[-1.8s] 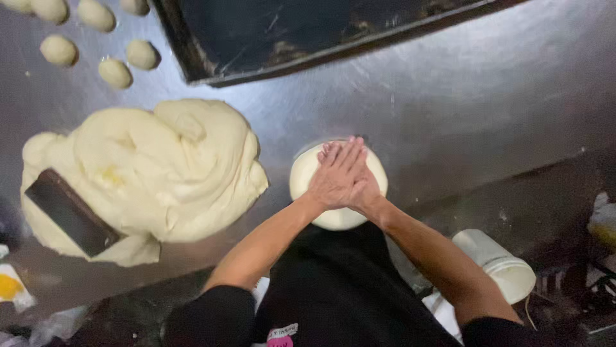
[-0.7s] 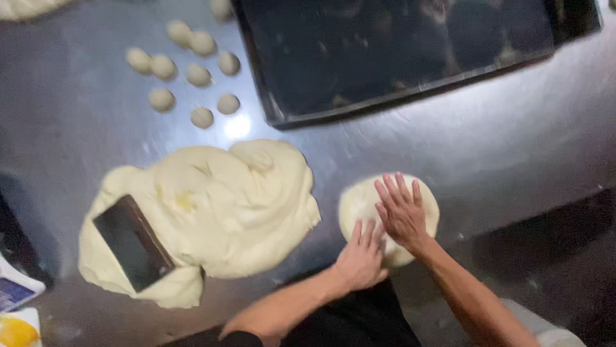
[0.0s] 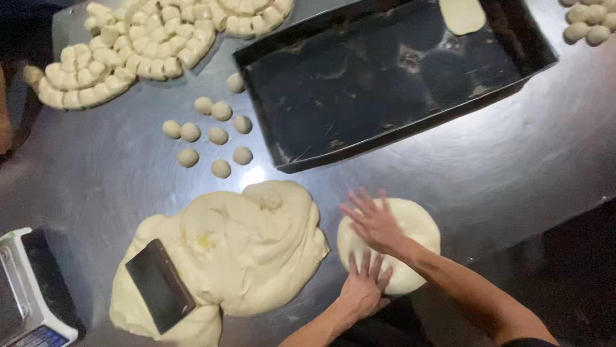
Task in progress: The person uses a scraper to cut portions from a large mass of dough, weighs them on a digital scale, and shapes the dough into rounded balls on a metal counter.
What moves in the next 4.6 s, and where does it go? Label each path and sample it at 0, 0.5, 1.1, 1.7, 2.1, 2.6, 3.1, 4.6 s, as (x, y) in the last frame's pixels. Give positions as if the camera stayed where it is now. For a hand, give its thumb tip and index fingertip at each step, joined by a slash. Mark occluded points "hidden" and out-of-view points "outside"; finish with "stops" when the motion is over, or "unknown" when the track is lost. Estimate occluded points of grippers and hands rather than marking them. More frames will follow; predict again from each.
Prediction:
round flattened dough portion: (389, 245) (392, 235) (401, 262) (386, 242) (238, 246) outside (96, 88) (96, 88)
metal dough scraper: (160, 285) (160, 285) (160, 285) (160, 285) (160, 285) (160, 285) (160, 244) (193, 276)
left hand: (388, 303)/(391, 265) (384, 289)/(389, 256) (387, 248)/(386, 228) (363, 263)/(356, 238) (204, 266)/(191, 236) outside outside (188, 275)/(180, 244)
right hand: (351, 227)/(345, 205) (381, 241)/(374, 219) (418, 260)/(414, 237) (402, 245)/(402, 205) (265, 236)/(259, 193) outside (189, 217)/(214, 210) (209, 262)/(223, 246)

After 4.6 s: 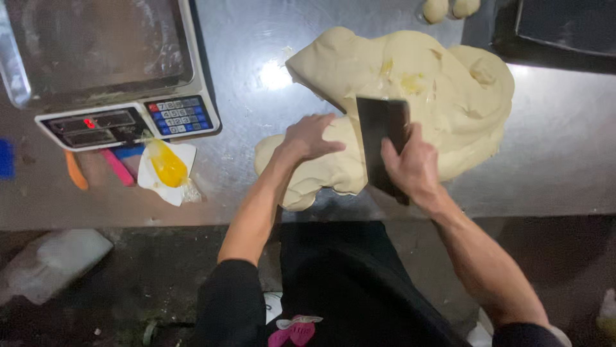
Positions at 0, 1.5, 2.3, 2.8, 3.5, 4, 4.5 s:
rounded dough portion: (313, 166) (318, 213) (114, 14) (139, 23) (139, 23) (139, 23) (118, 32)
metal dough scraper: (384, 147) (398, 90) (398, 90) (398, 90) (419, 105) (353, 96) (144, 41)
left hand: (340, 144)/(329, 109) (301, 216)/(310, 196) (37, 2)/outside (81, 157)/(85, 139) (314, 214)/(303, 186) (203, 152)/(193, 136) (95, 51)/(89, 38)
right hand: (385, 140)/(406, 129) (348, 193)/(331, 174) outside (287, 41)/(294, 9) (417, 140)/(436, 133) (352, 134)/(364, 108) (161, 72)/(160, 10)

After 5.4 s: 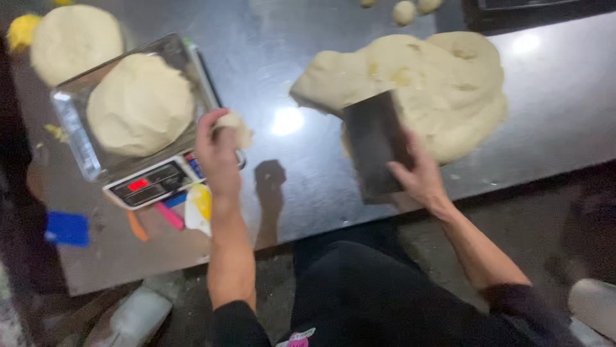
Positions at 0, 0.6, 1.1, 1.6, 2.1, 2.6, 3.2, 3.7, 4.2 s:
rounded dough portion: (141, 104) (141, 104) (141, 104) (141, 104) (141, 104) (141, 104) (141, 104) (141, 104) (137, 84)
metal dough scraper: (377, 145) (446, 136) (373, 71) (276, 106) (125, 109) (408, 93) (439, 78) (408, 81) (408, 81)
small dough scrap: (233, 130) (365, 94) stops
tiny dough scrap: hidden hidden hidden hidden (107, 110) (261, 91) (335, 120) stops
left hand: (231, 128)/(226, 112) (348, 196)/(344, 186) (292, 251)/(287, 242) (162, 146)/(152, 138) (113, 106)/(110, 102) (273, 98)/(261, 85) (327, 211)/(322, 197) (251, 222)/(249, 210) (119, 124)/(101, 110)
right hand: (390, 166)/(404, 126) (449, 158)/(472, 130) (383, 89)/(393, 55) (297, 122)/(294, 78) (157, 119)/(142, 77) (414, 113)/(434, 84) (440, 86)/(458, 78) (275, 92)/(269, 69) (139, 94)/(110, 71)

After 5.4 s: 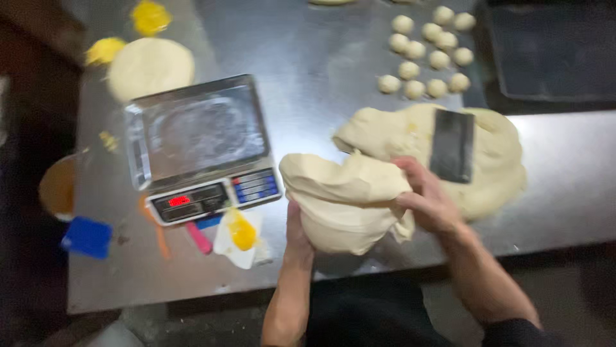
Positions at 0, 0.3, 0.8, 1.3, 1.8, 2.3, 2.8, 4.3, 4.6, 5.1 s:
rounded dough portion: (346, 200) (468, 263) (582, 179) (581, 191) (581, 175) (567, 184) outside (556, 195) (561, 200) (551, 200)
left hand: (293, 200)/(318, 175) (469, 244)/(469, 227) (561, 211)/(548, 193) (529, 194)/(521, 171) outside/(591, 185) (564, 186)/(555, 158) outside (553, 178)/(548, 161) (615, 225)/(603, 191) (583, 197)/(582, 171)
right hand: (406, 188)/(396, 150) (494, 234)/(453, 219) (580, 206)/(564, 200) outside (610, 202)/(603, 180) outside/(610, 165) outside (575, 199)/(580, 180) (542, 212)/(540, 186) (547, 191)/(541, 171)

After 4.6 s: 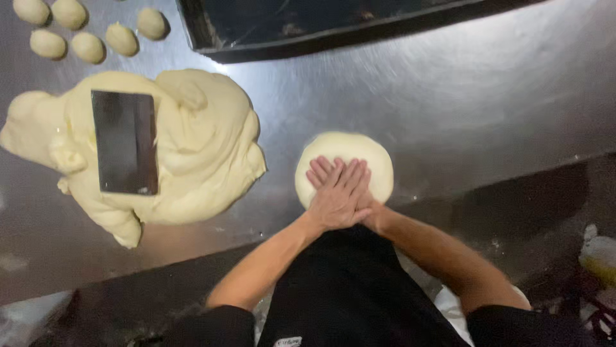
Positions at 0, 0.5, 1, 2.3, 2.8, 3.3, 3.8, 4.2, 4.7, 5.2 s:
rounded dough portion: (345, 177) (346, 175) (336, 175) (361, 190) (178, 163) outside hidden hidden hidden hidden
metal dough scraper: (125, 143) (125, 143) (125, 143) (125, 143) (125, 143) (125, 143) (197, 132) (137, 152) (149, 131) (75, 156)
left hand: (372, 209)/(367, 168) (368, 169)/(370, 135) (332, 180)/(326, 147) (337, 215)/(326, 178) (27, 221)/outside outside (72, 268)/(84, 253) (107, 156)/(59, 150) (105, 147)/(97, 125) (134, 236)/(135, 215)
right hand: (323, 196)/(316, 168) (334, 167)/(327, 144) (336, 169)/(334, 142) (370, 205)/(371, 162) (119, 189)/(110, 127) outside (199, 114)/(232, 99) (160, 149)/(168, 117) (154, 115)/(167, 84) (85, 153)/(80, 134)

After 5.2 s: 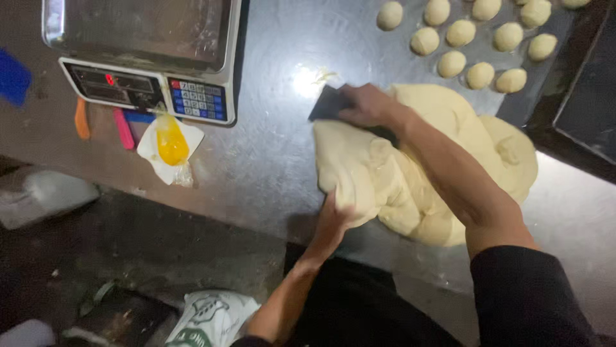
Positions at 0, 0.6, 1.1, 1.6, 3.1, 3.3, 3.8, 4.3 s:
oblong folded dough portion: (354, 172) (323, 182) (303, 176) (298, 203) (138, 8) (147, 18) stops
metal dough scraper: (348, 113) (384, 177) (379, 171) (335, 174) (342, 148) (342, 148) (418, 141) (436, 154)
left hand: (352, 203)/(338, 180) (339, 174)/(344, 153) (270, 181)/(257, 135) (270, 207)/(284, 186) outside (25, 32)/outside (191, 254)/(189, 247) (221, 223)/(225, 213)
right hand: (343, 110)/(345, 92) (385, 163)/(405, 153) (378, 167)/(396, 158) (344, 161)/(356, 139) outside (173, 30)/outside (427, 151)/(450, 159) (452, 176)/(474, 167)

